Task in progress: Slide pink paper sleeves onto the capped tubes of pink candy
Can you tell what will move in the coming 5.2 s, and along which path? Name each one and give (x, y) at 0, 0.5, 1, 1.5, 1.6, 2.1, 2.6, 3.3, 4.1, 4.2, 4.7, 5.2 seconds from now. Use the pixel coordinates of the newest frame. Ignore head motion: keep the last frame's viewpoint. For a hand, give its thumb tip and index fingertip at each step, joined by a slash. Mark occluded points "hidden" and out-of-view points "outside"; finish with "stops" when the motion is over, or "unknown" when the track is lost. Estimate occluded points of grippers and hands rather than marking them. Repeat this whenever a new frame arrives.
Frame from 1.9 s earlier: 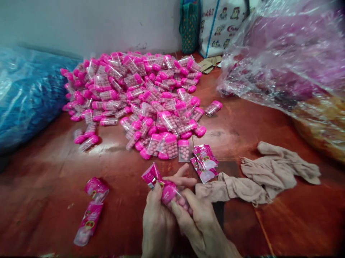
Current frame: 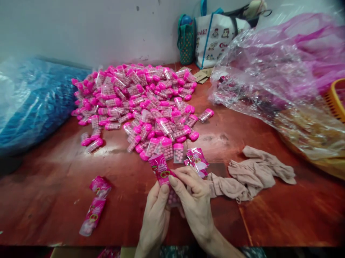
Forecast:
pink-capped candy tube: (172, 193) (164, 187) (164, 190) (163, 191) (164, 191) (168, 184) (165, 185) (170, 181) (168, 183) (166, 182) (175, 184) (175, 186)
pink printed sleeve: (161, 169) (160, 163) (164, 163) (162, 165) (163, 165) (169, 162) (166, 162) (171, 161) (171, 163) (170, 162) (183, 161) (186, 170)
left hand: (170, 184)/(172, 178) (162, 174)/(170, 183) (163, 175)/(171, 191) (163, 176)/(168, 190) (164, 176)/(169, 189) (171, 185)/(174, 182) (169, 185)/(171, 180) (173, 181)/(175, 180) (172, 183)/(169, 171) (169, 181)/(165, 170) (179, 186)/(179, 185) (180, 191)/(176, 189)
right hand: (172, 180)/(166, 178) (175, 183)/(166, 173) (176, 185)/(168, 170) (175, 186)/(168, 176) (175, 185)/(169, 177) (179, 182)/(175, 188) (179, 185)/(171, 175) (181, 178)/(176, 181) (175, 182)/(173, 190) (173, 186)/(171, 193) (176, 169)/(177, 169) (171, 178)/(177, 175)

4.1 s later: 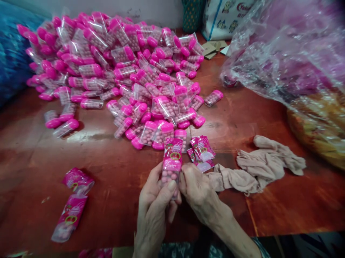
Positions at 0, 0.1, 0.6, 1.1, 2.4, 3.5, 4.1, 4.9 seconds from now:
pink-capped candy tube: (170, 176) (167, 175) (180, 178) (180, 180) (183, 179) (183, 178) (186, 170) (186, 170)
pink printed sleeve: (173, 152) (172, 151) (191, 150) (193, 161) (183, 151) (180, 154) (192, 152) (194, 151)
left hand: (177, 177)/(169, 161) (174, 175)/(165, 160) (185, 180)/(184, 178) (186, 186)/(180, 183) (170, 172)/(173, 163) (171, 180)/(176, 174) (186, 175)/(189, 168) (186, 172)/(189, 175)
right hand: (180, 176)/(176, 185) (177, 180)/(173, 188) (184, 160)/(183, 160) (176, 171)/(181, 167) (186, 170)/(176, 182) (183, 179)/(180, 190) (187, 174)/(182, 184) (186, 165)/(183, 164)

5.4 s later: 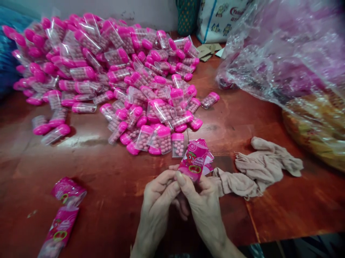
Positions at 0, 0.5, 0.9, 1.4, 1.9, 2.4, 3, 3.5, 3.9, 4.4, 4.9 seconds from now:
pink-capped candy tube: (185, 181) (183, 180) (178, 175) (178, 175) (178, 174) (178, 174) (176, 177) (184, 175) (192, 174) (194, 176) (201, 187)
pink printed sleeve: (194, 161) (190, 158) (179, 151) (180, 151) (178, 149) (180, 152) (179, 155) (191, 156) (201, 161) (199, 169) (202, 188)
left hand: (183, 181)/(186, 183) (181, 178)/(184, 182) (173, 171)/(181, 179) (177, 172)/(181, 183) (179, 172)/(182, 181) (177, 175)/(179, 184) (176, 177)/(176, 179) (186, 181)/(186, 185) (195, 186)/(194, 187) (196, 188)/(194, 180) (198, 192)/(197, 181)
right hand: (178, 174)/(175, 177) (184, 173)/(176, 181) (191, 179)/(182, 170) (190, 177)/(185, 163) (191, 172)/(184, 166) (190, 175)/(185, 189) (187, 184)/(180, 193) (182, 168)/(181, 173) (187, 169)/(185, 169) (179, 175)/(178, 169) (183, 189)/(185, 181)

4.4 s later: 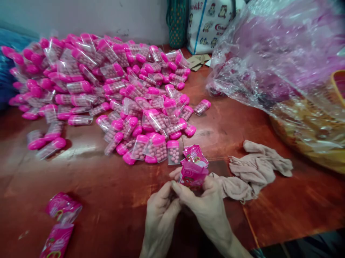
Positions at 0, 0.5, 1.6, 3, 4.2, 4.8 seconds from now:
pink-capped candy tube: (189, 183) (195, 194) (197, 186) (186, 188) (177, 185) (173, 188)
pink printed sleeve: (193, 176) (196, 195) (206, 181) (186, 171) (173, 175) (168, 181)
left hand: (191, 195)/(189, 188) (193, 199)/(192, 188) (189, 195)/(188, 193) (174, 193)/(186, 189) (179, 174)/(187, 166) (186, 181)/(189, 187)
right hand: (174, 183)/(173, 177) (178, 197)/(179, 189) (183, 181)/(179, 178) (187, 179)/(183, 188) unknown

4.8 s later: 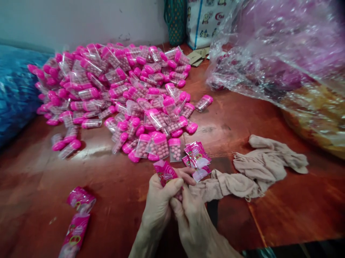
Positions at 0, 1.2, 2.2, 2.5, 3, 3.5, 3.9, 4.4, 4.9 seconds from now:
pink-capped candy tube: (172, 184) (159, 181) (164, 186) (163, 188) (157, 185) (152, 184) (180, 193) (184, 194) (187, 191)
pink printed sleeve: (168, 177) (157, 179) (165, 186) (164, 189) (157, 185) (152, 184) (180, 190) (184, 194) (187, 191)
left hand: (184, 177)/(187, 183) (166, 189)/(176, 178) (174, 196)/(188, 186) (175, 200)/(190, 191) (155, 173)/(166, 168) (151, 169)/(165, 168) (189, 187)/(183, 169) (199, 198)/(188, 165) (174, 192)/(173, 186)
right hand: (174, 197)/(171, 175) (171, 194)/(162, 189) (181, 203)/(170, 193) (181, 205)/(170, 189) (173, 197)/(168, 197) (174, 202)/(174, 221) (184, 187)/(184, 187) (189, 185)/(185, 187) (197, 179)/(193, 181)

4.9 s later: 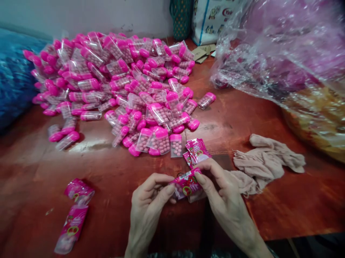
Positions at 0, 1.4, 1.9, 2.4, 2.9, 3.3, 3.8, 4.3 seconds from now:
pink-capped candy tube: (188, 185) (156, 196) (22, 234) (80, 190) (53, 214) stops
pink printed sleeve: (188, 185) (155, 196) (18, 232) (78, 191) (53, 213) stops
left hand: (175, 186)/(174, 180) (146, 207)/(147, 205) (29, 244)/(23, 249) (82, 195)/(76, 182) unknown
right hand: (198, 174)/(194, 175) (179, 192)/(173, 186) (162, 202)/(156, 206) (161, 198)/(155, 206) (226, 182)/(224, 169) (221, 165)/(217, 167) (207, 154)/(201, 159) (213, 158)/(203, 155)

